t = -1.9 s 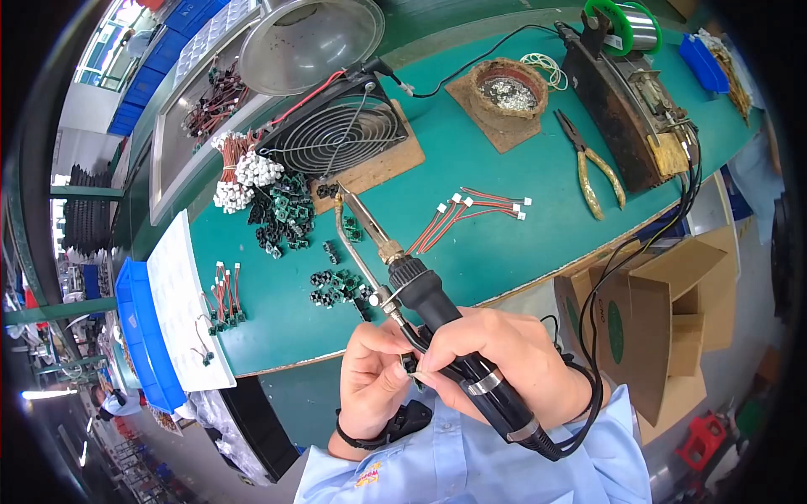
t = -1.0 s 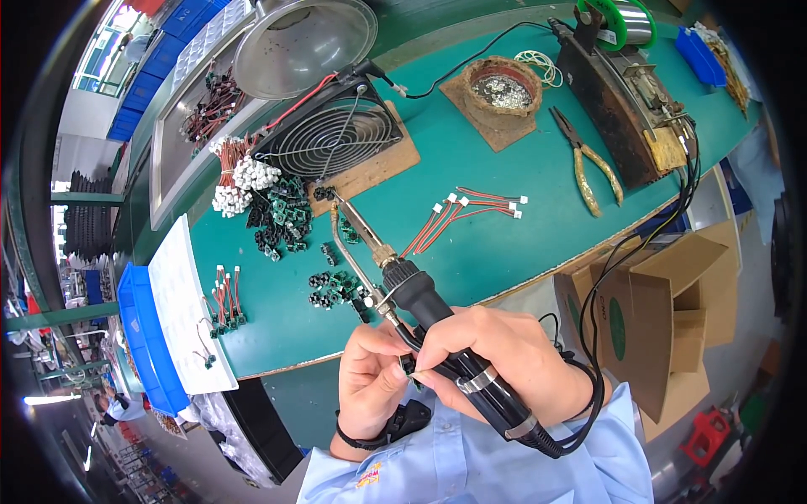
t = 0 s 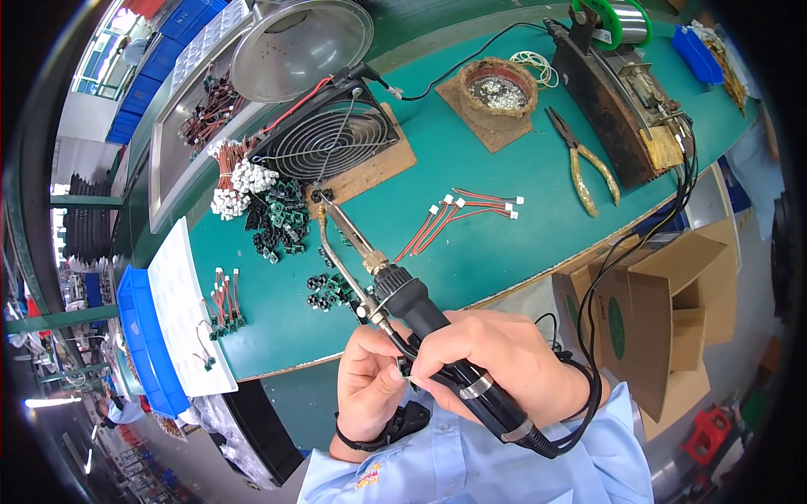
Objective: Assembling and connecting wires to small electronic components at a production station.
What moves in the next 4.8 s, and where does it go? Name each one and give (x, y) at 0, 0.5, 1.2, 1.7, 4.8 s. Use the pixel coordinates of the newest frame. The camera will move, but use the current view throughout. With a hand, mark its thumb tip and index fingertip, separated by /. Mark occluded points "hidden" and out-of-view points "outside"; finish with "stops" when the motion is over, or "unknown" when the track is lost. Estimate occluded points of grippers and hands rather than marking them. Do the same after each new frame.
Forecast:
black soldering iron with solder feed tube: (424, 315) (430, 310) (445, 283) (462, 270) (501, 359)
small green circuit board: (405, 368) (408, 367) (415, 348) (414, 357) (390, 305)
red and black wire with white plug: hidden hidden (431, 348) (440, 337) (404, 263)
left hand: (394, 371)/(389, 354) (400, 372)/(394, 353) (416, 362)/(409, 341) (409, 362)/(410, 349) (381, 306)/(377, 307)
right hand: (428, 383)/(426, 363) (429, 379)/(431, 356) (427, 360)/(434, 336) (429, 358)/(443, 319) (496, 395)/(498, 356)

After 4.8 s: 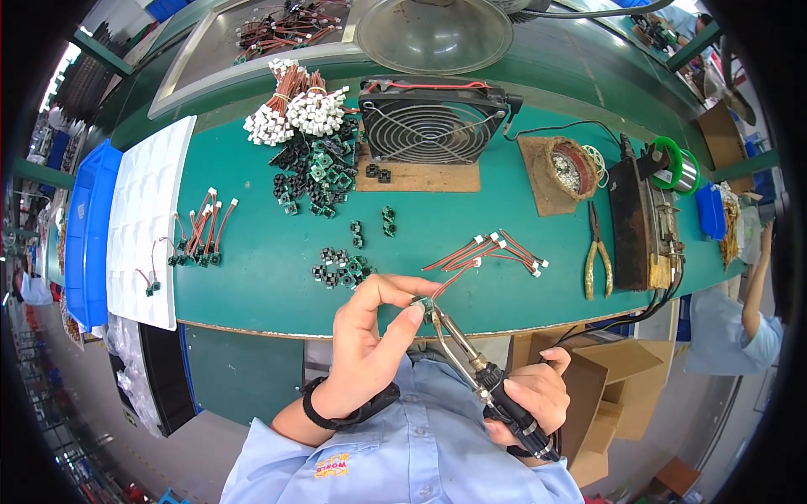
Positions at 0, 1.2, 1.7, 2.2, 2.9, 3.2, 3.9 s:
black soldering iron with solder feed tube: (496, 388) (588, 279) (524, 384) (495, 391) (497, 391) (497, 391) (583, 274)
small green circuit board: (424, 310) (412, 343) (419, 310) (418, 312) (421, 312) (421, 313) (416, 329)
red and black wire with white plug: (454, 277) (469, 322) (455, 279) (454, 280) (458, 280) (457, 278) (466, 304)
left hand: (414, 308)/(409, 307) (396, 327)/(396, 323) (409, 313)/(402, 309) (407, 311)/(401, 309) (411, 311)/(405, 310) (410, 313)/(405, 312) (398, 319)/(392, 317)
right hand: (475, 419)/(501, 385) (574, 271)/(603, 247) (512, 420)/(546, 385) (477, 425)/(499, 399) (478, 425)/(500, 397) (479, 425)/(503, 396) (578, 272)/(593, 249)

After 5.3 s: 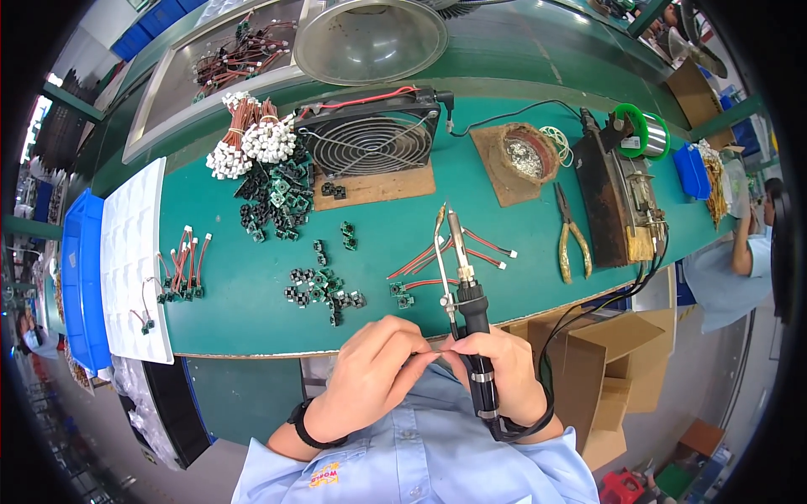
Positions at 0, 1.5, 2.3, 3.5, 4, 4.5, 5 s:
black soldering iron with solder feed tube: (474, 315) (476, 309) (454, 319) (451, 314) (446, 313) (490, 287) (477, 388)
small green circuit board: (401, 296) (401, 361) (395, 365) (405, 363) (405, 364) (398, 343) (367, 304)
red and black wire with white plug: (427, 282) (424, 352) (414, 355) (419, 357) (418, 358) (438, 340) (417, 275)
red and black wire with white plug: (439, 353) (440, 378) (426, 389) (435, 382) (433, 378) (422, 316) (374, 277)
left hand: (426, 357)/(422, 345) (383, 359)/(402, 338) (375, 360)/(397, 344) (381, 362)/(399, 344) (386, 364)/(397, 345) (389, 347)/(394, 333) (366, 306)/(366, 300)
right hand: (447, 357)/(460, 339) (426, 380)/(470, 346) (409, 391)/(446, 360) (416, 389)/(449, 349) (418, 384)/(443, 343) (436, 357)/(465, 314) (460, 429)/(486, 384)

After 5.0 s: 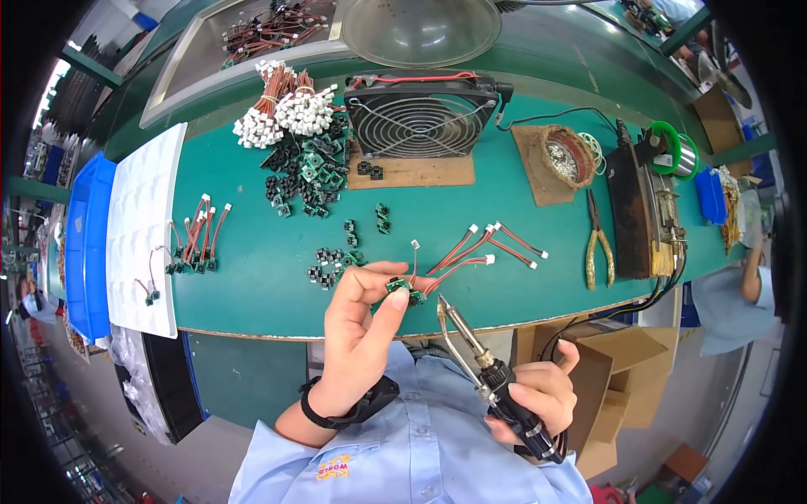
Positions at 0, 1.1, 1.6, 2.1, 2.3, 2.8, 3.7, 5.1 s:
black soldering iron with solder feed tube: (501, 387) (498, 385) (497, 384) (497, 388) (497, 388) (500, 392) (505, 394) (515, 237)
small green circuit board: (403, 291) (412, 294) (410, 297) (409, 297) (408, 297) (408, 300) (415, 305) (207, 269)
red and black wire with white plug: (456, 266) (459, 270) (459, 272) (459, 271) (459, 271) (457, 270) (463, 274) (227, 240)
red and black wire with white plug: (415, 263) (420, 268) (419, 271) (417, 270) (417, 270) (414, 270) (420, 269) (206, 237)
left hand: (399, 293)/(400, 287) (407, 301)/(402, 293) (410, 302)/(403, 296) (405, 303)/(398, 298) (404, 304)/(396, 299) (402, 306)/(395, 301) (407, 308)/(399, 302) (194, 275)/(184, 264)
right hand: (479, 427)/(512, 383) (481, 412)/(503, 383) (479, 414)/(500, 384) (479, 424)/(503, 388) (479, 423)/(503, 390) (482, 422)/(503, 393) (488, 426)/(511, 393) (505, 262)/(504, 244)

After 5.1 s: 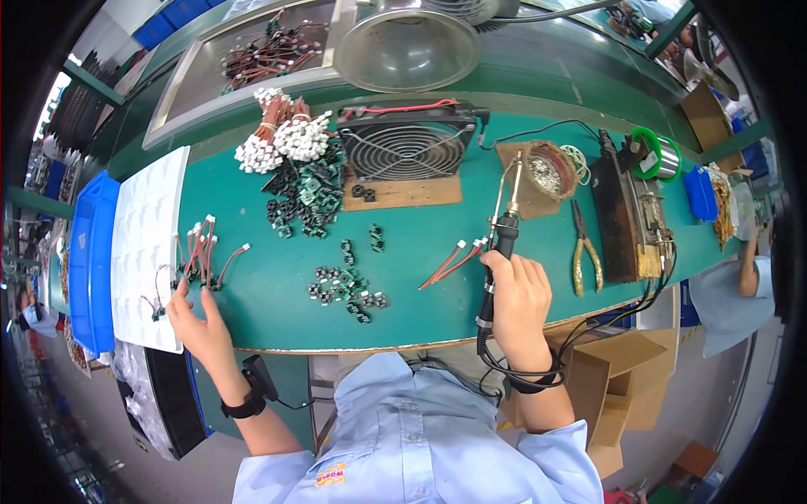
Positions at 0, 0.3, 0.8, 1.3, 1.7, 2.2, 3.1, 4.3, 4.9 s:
black soldering iron with solder feed tube: (501, 249) (541, 260) (493, 321) (514, 315) (496, 301) (478, 313) (463, 315) stops
small green circuit board: (359, 312) (359, 312) (359, 312) (359, 312) (370, 315) (423, 373) (419, 375) (422, 375) (429, 379)
red and black wire with white plug: hidden (505, 268) (455, 345) (464, 343) (451, 345) (444, 375) (450, 374) (458, 372) (473, 371)
left hand: (199, 293)/(189, 282) (361, 337)/(358, 312) (443, 350)/(437, 345) (355, 318)/(337, 308) (371, 320)/(358, 308) (413, 367)/(415, 350) (402, 368)/(417, 356) (407, 368)/(412, 356) (408, 376)/(414, 361)
right hand: (493, 274)/(490, 257) (515, 284)/(520, 274) (462, 357)/(475, 348) (473, 342)/(498, 334) (456, 345)/(488, 324) (439, 376)/(471, 340) (423, 382)/(456, 345) (425, 381)/(454, 339) (440, 385)/(458, 336)

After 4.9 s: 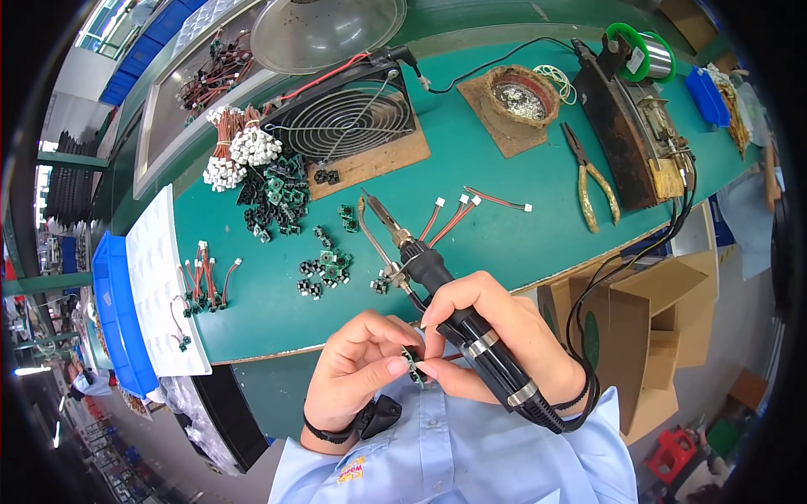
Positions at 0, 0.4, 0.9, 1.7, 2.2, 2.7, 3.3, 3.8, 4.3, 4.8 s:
black soldering iron with solder feed tube: (440, 286) (456, 266) (469, 265) (493, 369) (491, 367) (492, 366) (493, 366) (494, 365) (506, 370) (595, 228)
small green circuit board: (414, 365) (414, 343) (418, 343) (382, 295) (381, 296) (381, 296) (382, 298) (383, 298) (380, 302) (396, 338)
red and black wire with white plug: (448, 357) (444, 338) (445, 334) (417, 256) (415, 258) (415, 256) (419, 259) (416, 258) (409, 261) (441, 308)
left hand: (398, 363)/(402, 346) (407, 359)/(403, 339) (412, 351)/(408, 337) (376, 298)/(371, 293) (378, 299)/(371, 297) (379, 300)/(372, 296) (383, 303)/(375, 298) (385, 306)/(373, 299) (374, 307)/(367, 301) (382, 332)/(379, 324)
right hand: (430, 369)/(434, 314) (430, 354)/(442, 306) (436, 345)/(448, 304) (482, 403)/(493, 369) (481, 397)/(486, 368) unknown

